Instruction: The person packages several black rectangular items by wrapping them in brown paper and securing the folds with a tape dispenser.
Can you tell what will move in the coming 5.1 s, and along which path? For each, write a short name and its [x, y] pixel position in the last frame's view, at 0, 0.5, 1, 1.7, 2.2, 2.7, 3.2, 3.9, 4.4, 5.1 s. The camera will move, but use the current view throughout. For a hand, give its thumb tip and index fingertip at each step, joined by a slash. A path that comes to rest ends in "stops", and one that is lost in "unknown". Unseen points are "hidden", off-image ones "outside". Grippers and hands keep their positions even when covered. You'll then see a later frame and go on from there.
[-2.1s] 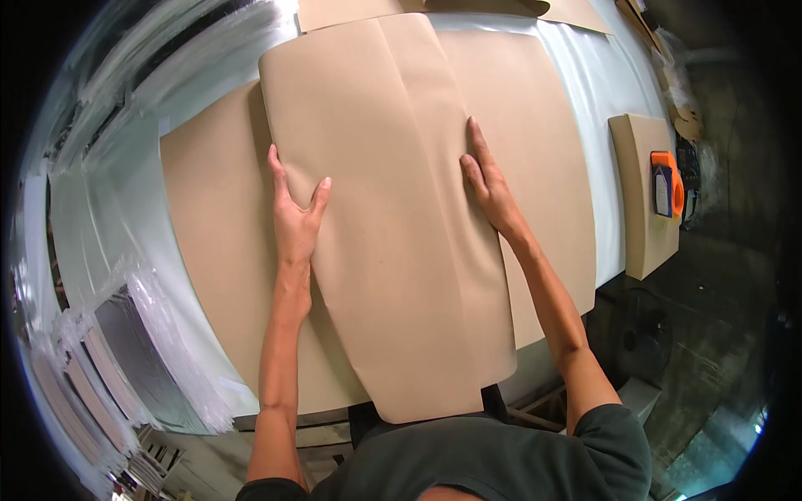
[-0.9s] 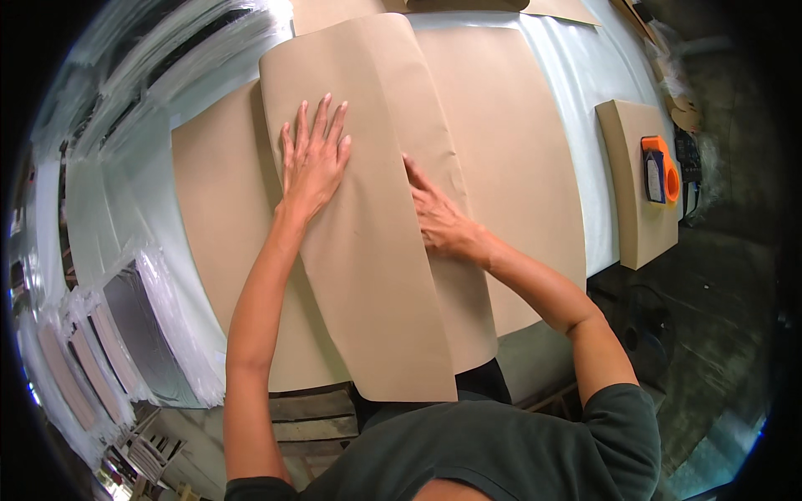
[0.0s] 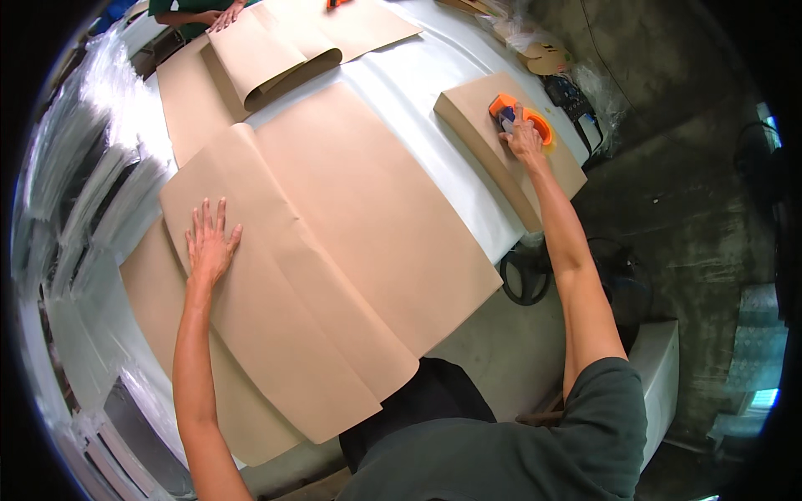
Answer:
orange and blue tape dispenser: [521, 123] [270, 202] [255, 223] [356, 353] [353, 334] [291, 290] [256, 247] [402, 224] stops
left hand: [239, 228]/[222, 199] [250, 223]/[231, 188] [231, 207]/[224, 185] [234, 192]/[233, 170] [232, 191]/[230, 169] [229, 197]/[217, 172] [216, 194]/[195, 176] [337, 260]/[349, 250] [345, 254]/[355, 244] [290, 399]/[301, 368]
right hand: [497, 135]/[518, 109] [248, 197]/[262, 153] [236, 213]/[234, 211] [325, 349]/[338, 309] [318, 357]/[348, 338] [290, 301]/[299, 241] [260, 268]/[253, 219] [416, 319]/[397, 271] [332, 352]/[347, 330] [305, 426]/[303, 410]

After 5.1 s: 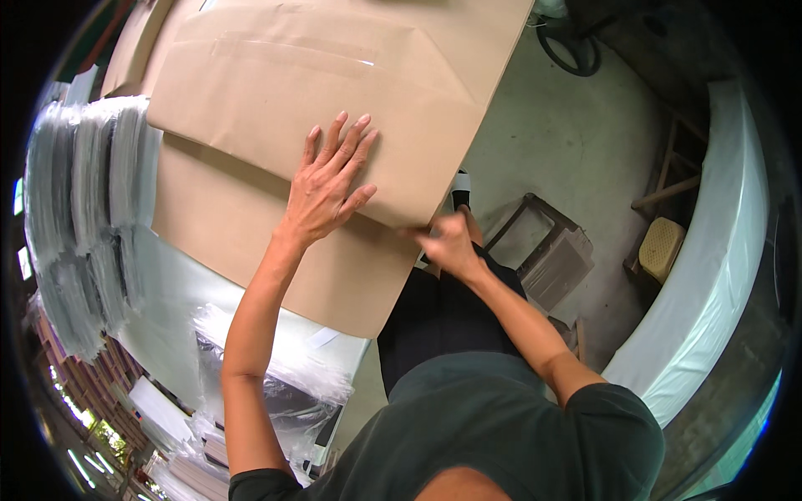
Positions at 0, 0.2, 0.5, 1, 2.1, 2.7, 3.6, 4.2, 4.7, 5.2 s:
left hand: [377, 180]/[372, 128] [385, 197]/[375, 130] [349, 184]/[357, 136] [351, 173]/[339, 131] [365, 139]/[350, 94] [361, 94]/[350, 62] [370, 86]/[331, 54] [381, 126]/[333, 96] [374, 135]/[327, 91] [383, 131]/[331, 83]
right hand: [418, 230]/[408, 212] [422, 139]/[422, 118] [427, 147]/[423, 134] [406, 206]/[402, 174] [469, 42]/[472, 65] [455, 113]/[466, 135] [457, 55]/[458, 59] [405, 122]/[339, 93] [402, 89]/[343, 64] [401, 94]/[352, 55]

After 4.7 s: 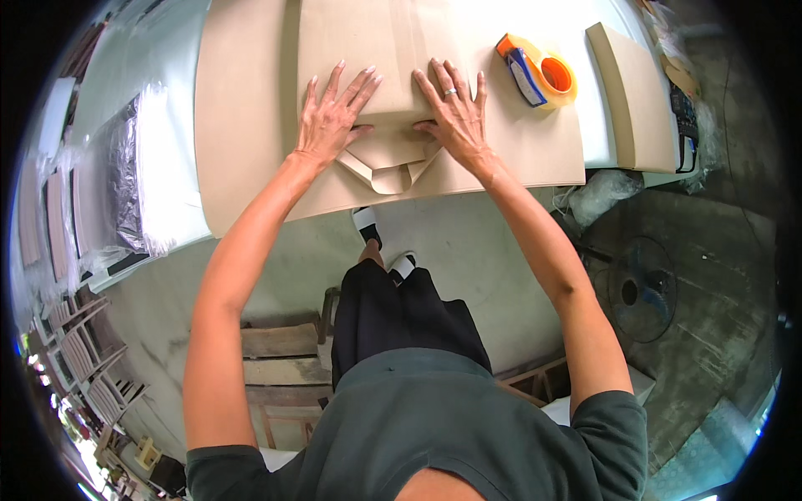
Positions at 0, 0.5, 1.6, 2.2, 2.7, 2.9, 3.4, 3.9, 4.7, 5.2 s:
left hand: [368, 130]/[383, 77] [375, 135]/[391, 76] [376, 132]/[393, 76] [379, 132]/[398, 75] [371, 135]/[392, 78] [368, 139]/[394, 80] [332, 145]/[345, 86] [348, 149]/[326, 81] unknown
right hand: [417, 129]/[411, 75] [413, 131]/[424, 78] [308, 227]/[336, 171] [422, 161]/[403, 144] [419, 164]/[408, 142] [407, 174]/[395, 145] [367, 181]/[354, 155] [365, 176]/[355, 154] [447, 162]/[413, 152] [425, 157]/[412, 146]

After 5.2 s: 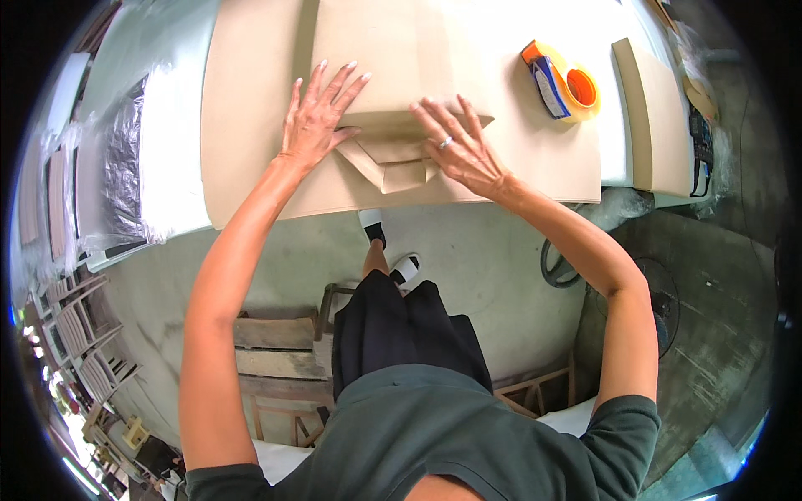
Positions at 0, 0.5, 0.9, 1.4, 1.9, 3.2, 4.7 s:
brown paper-wrapped package: [399, 44] [395, 41] [393, 38] [390, 26] [397, 21] [408, 22] [408, 22]
orange and blue tape dispenser: [561, 84] [561, 84] [561, 84] [561, 84] [561, 84] [548, 74] [535, 61]
left hand: [352, 132]/[369, 76] [336, 161]/[359, 96] [338, 148]/[363, 104] [376, 135]/[380, 90] [377, 135]/[378, 95] [368, 100]/[332, 137] [371, 97]/[338, 111]
right hand: [438, 159]/[426, 146] [455, 134]/[446, 136] [452, 129]/[452, 138] [444, 124]/[440, 126] [440, 126]/[446, 121] [545, 91]/[537, 44] [519, 76]/[502, 64]

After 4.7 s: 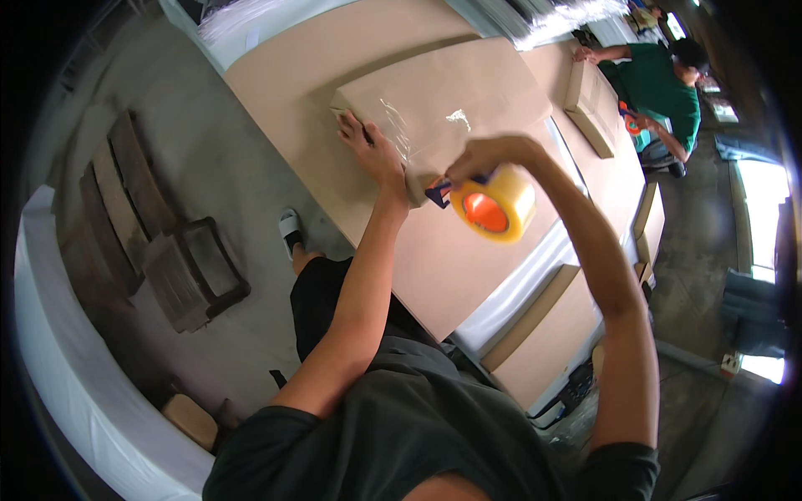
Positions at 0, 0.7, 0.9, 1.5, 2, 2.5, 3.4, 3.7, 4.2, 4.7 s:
brown paper-wrapped package: [445, 113] [445, 113] [445, 113] [452, 92] [440, 106] [530, 42] [533, 31] [545, 34] [530, 47] [531, 8]
orange and blue tape dispenser: [482, 203] [495, 213] [495, 217] [491, 231] stops
left hand: [369, 122]/[347, 110] [447, 154]/[457, 130] [429, 146]/[443, 125] [425, 56]/[423, 45] [409, 56]/[392, 69] outside [384, 4]/[490, 14] outside/[476, 12] [400, 9]/[470, 18] [452, 1]/outside
right hand: [457, 193]/[458, 183] [467, 225]/[487, 194] [468, 220]/[497, 195] [478, 142]/[503, 148] [489, 153]/[484, 166] [548, 181]/[576, 190] [544, 153]/[555, 87] [570, 150]/[571, 135] [640, 74]/[637, 43] outside

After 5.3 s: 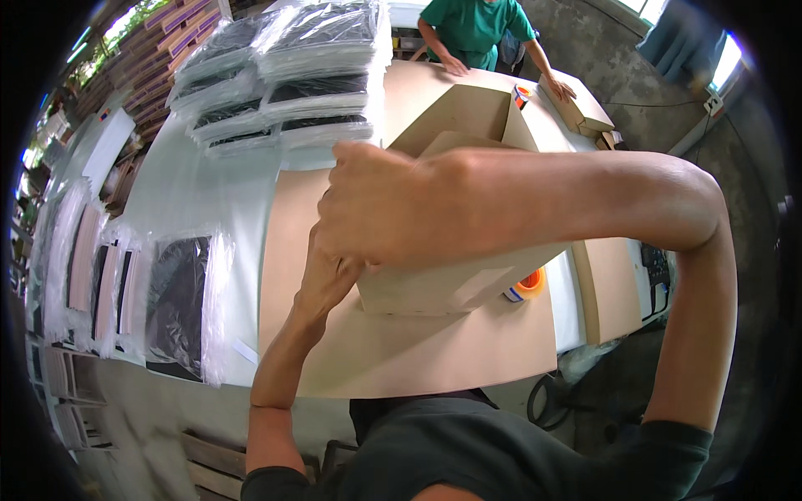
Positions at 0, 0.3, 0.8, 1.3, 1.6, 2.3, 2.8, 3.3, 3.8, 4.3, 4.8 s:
brown paper-wrapped package: [439, 257] [449, 264] [512, 221] [461, 200] [398, 178] [374, 265] [379, 276] [396, 290] stops
left hand: [381, 228]/[383, 222] [381, 221]/[389, 194] [387, 210]/[368, 149] [325, 234]/[328, 190] [264, 274]/[279, 225] [455, 341]/[473, 324] [387, 291]/[390, 264] [386, 341]/[395, 311] [373, 340]/[376, 303] [372, 334]/[373, 299] [369, 334]/[375, 301]
right hand: [376, 228]/[355, 216] [441, 207]/[432, 209] [553, 222]/[555, 206] [511, 276]/[523, 220] [466, 217]/[464, 195] [341, 288]/[334, 281] [400, 331]/[396, 285] [403, 346]/[399, 305] [415, 332]/[415, 299] [411, 366]/[401, 343] [434, 350]/[418, 340]

